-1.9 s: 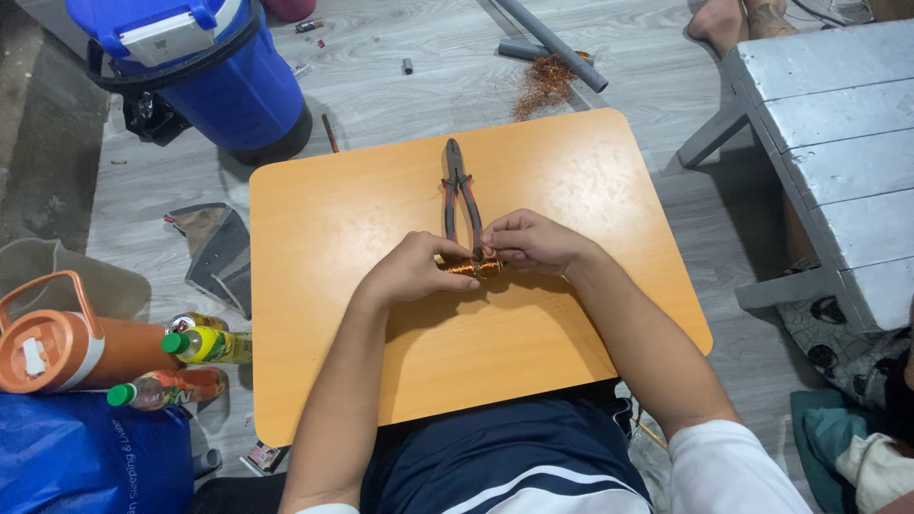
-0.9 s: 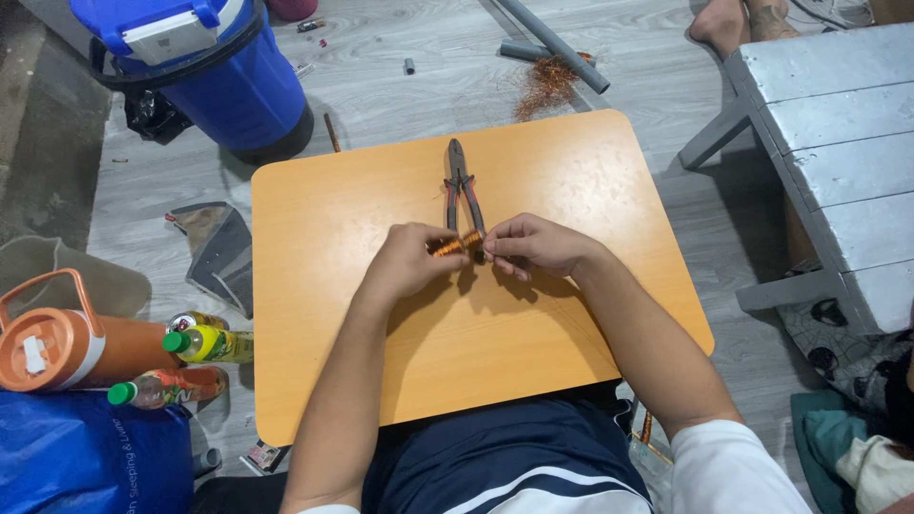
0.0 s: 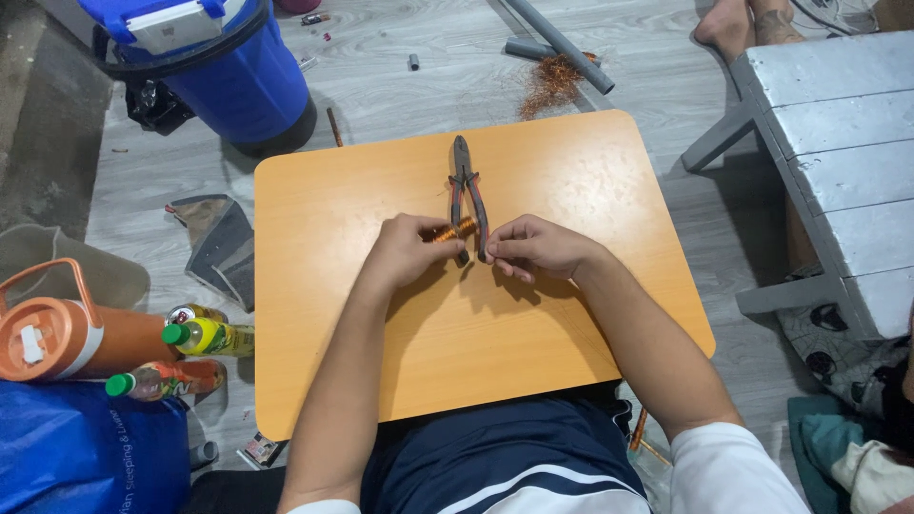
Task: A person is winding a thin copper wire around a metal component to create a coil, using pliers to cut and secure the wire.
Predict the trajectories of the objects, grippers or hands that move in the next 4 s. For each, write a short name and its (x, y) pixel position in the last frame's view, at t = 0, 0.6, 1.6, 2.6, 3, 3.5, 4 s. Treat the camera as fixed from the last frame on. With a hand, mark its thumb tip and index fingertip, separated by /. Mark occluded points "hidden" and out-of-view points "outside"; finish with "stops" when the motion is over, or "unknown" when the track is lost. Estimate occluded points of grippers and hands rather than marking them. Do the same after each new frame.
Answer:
metal component with copper coil: (450, 233) (462, 266) (472, 280) (469, 244) (471, 281) (463, 267) (457, 259)
left hand: (470, 250)/(456, 232) (467, 286)/(470, 265) (474, 302)/(479, 281) (471, 257)/(472, 242) (469, 294)/(478, 276) (466, 290)/(467, 266) (470, 278)/(481, 245)
right hand: (486, 251)/(488, 260) (494, 245)/(496, 256) (495, 259)/(497, 269) (497, 258)/(500, 272) (497, 272)/(505, 284) (502, 260)/(504, 271) (497, 260)/(500, 270)

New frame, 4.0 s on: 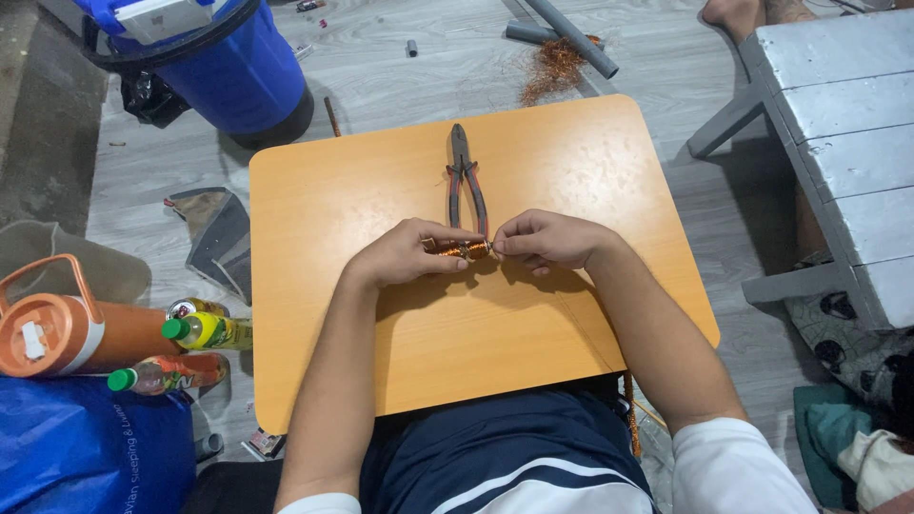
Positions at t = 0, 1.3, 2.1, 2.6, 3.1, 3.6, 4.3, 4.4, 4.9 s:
metal component with copper coil: (457, 250) (437, 209) (447, 202) (463, 229) (474, 259) (454, 215) (469, 258) (463, 253) (465, 227)
left hand: (470, 269)/(481, 235) (445, 220)/(447, 190) (448, 212)/(452, 180) (466, 239)/(475, 208) (481, 275)/(493, 240) (467, 223)/(472, 194) (473, 274)/(485, 249) (476, 267)/(485, 233) (464, 226)/(476, 202)
right hand: (498, 250)/(501, 260) (506, 202)/(516, 217) (505, 193)/(483, 196) (499, 219)/(496, 234) (494, 235)/(498, 250) (487, 233)/(483, 244) (492, 238)/(493, 251) (495, 236)/(491, 247) (493, 234)/(502, 254)

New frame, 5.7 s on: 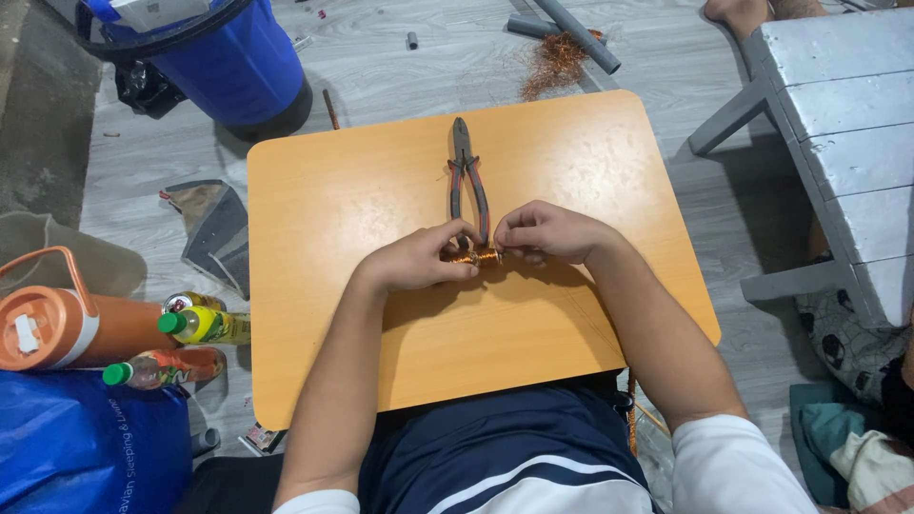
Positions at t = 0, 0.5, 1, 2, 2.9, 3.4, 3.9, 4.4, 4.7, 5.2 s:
metal component with copper coil: (470, 257) (468, 234) (449, 223) (477, 246) (487, 273) (462, 246) (459, 227) (463, 215) (468, 232) (483, 273)
long rod wrapped in copper wire: (631, 407) (631, 407) (631, 407) (631, 407) (612, 377) (590, 378) (586, 377) (584, 376) (587, 378) (595, 376)
left hand: (476, 277)/(479, 249) (478, 243)/(491, 213) (450, 206)/(465, 185) (493, 250)/(500, 235) (490, 275)/(489, 254) (478, 255)/(487, 235) (475, 230)/(485, 206) (468, 216)/(479, 195) (476, 219)/(491, 201) (490, 273)/(487, 269)
right hand: (496, 240)/(503, 251) (499, 234)/(496, 243) (505, 220)/(507, 239) (501, 230)/(499, 242) (497, 246)/(520, 263) (499, 242)/(498, 255) (497, 235)/(493, 247) (503, 241)/(505, 254) (511, 243)/(524, 257) (507, 257)/(527, 262)

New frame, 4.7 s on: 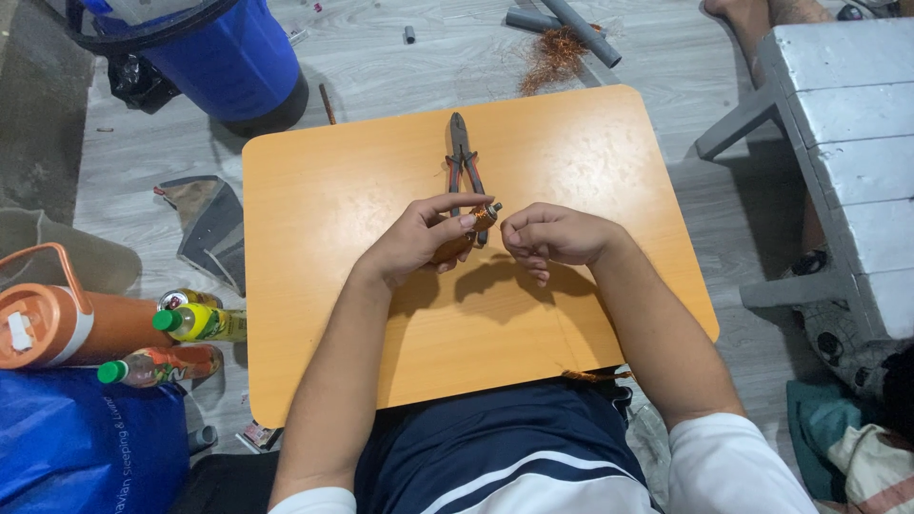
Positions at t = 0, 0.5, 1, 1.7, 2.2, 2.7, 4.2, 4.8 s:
metal component with copper coil: (467, 228) (482, 270) (470, 261) (461, 222) (457, 231) (446, 199) (454, 192) (482, 246)
long rod wrapped in copper wire: (588, 377) (596, 377) (596, 377) (575, 377) (587, 357) stops
left hand: (475, 215)/(491, 197) (489, 270)/(486, 266) (481, 268)/(490, 254) (477, 224)/(489, 200) (461, 220)/(477, 199) (458, 200)/(465, 172) (457, 190)/(463, 166) (496, 250)/(509, 235)
right hand: (510, 239)/(523, 254) (506, 254)/(527, 259) (499, 254)/(502, 269) (501, 247)/(498, 264) (508, 233)/(521, 253) (512, 237)/(524, 258) (505, 193)/(530, 224) (500, 204)/(511, 230)

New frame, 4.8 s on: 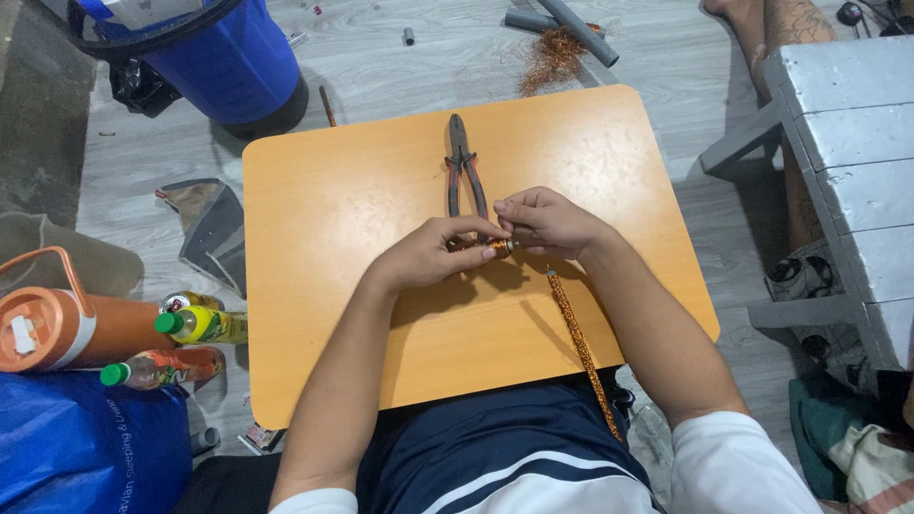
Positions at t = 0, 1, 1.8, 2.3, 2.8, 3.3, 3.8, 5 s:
metal component with copper coil: (480, 247) (460, 220) (457, 213) (460, 215) (480, 251) (466, 223) (447, 210) (467, 214)
long rod wrapped in copper wire: (586, 356) (586, 358) (579, 359) (575, 347) (593, 336) (600, 334) (607, 336) (585, 339)
left hand: (493, 250)/(507, 235) (476, 223)/(486, 199) (478, 214)/(485, 189) (464, 207)/(478, 182) (485, 250)/(501, 236) (473, 224)/(484, 204) (465, 208)/(472, 184) (477, 220)/(483, 197)
right hand: (497, 204)/(509, 231) (498, 223)/(493, 236) (497, 218)/(485, 229) (502, 215)/(513, 234) (501, 213)/(511, 227) (508, 209)/(511, 227) (503, 215)/(492, 227) (516, 182)/(497, 184)

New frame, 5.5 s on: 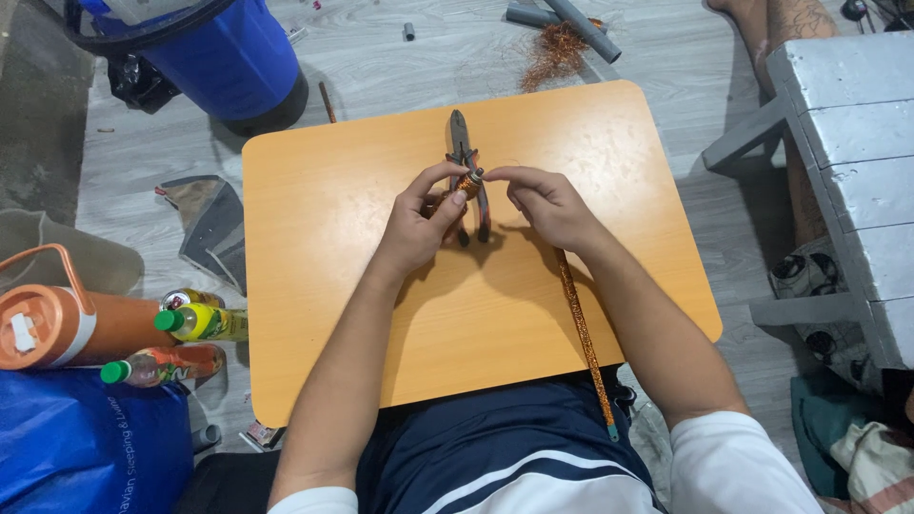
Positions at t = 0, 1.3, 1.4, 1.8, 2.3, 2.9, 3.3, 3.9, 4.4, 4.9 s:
metal component with copper coil: (457, 194) (477, 243) (475, 241) (455, 219) (452, 203) (446, 189) (462, 204) (471, 248) (471, 259) (456, 225)
long rod wrapped in copper wire: (586, 340) (612, 336) (613, 336) (611, 336) (602, 339) (596, 338) (592, 333) (602, 334) (596, 323) (581, 325)
left hand: (462, 194)/(467, 172) (493, 254)/(480, 232) (492, 251)/(491, 227) (481, 222)/(494, 202) (469, 197)/(474, 171) (458, 186)/(457, 157) (464, 187)/(470, 169) (482, 239)/(493, 226) (485, 272)/(492, 254) (472, 230)/(480, 207)
right hand: (516, 184)/(487, 170) (509, 209)/(489, 218) (508, 212)/(487, 219) (505, 209)/(479, 200) (498, 206)/(477, 191) (504, 189)/(488, 200) (502, 189)/(499, 207) (497, 218)/(501, 236) (489, 240)/(499, 254) (496, 229)/(485, 236)

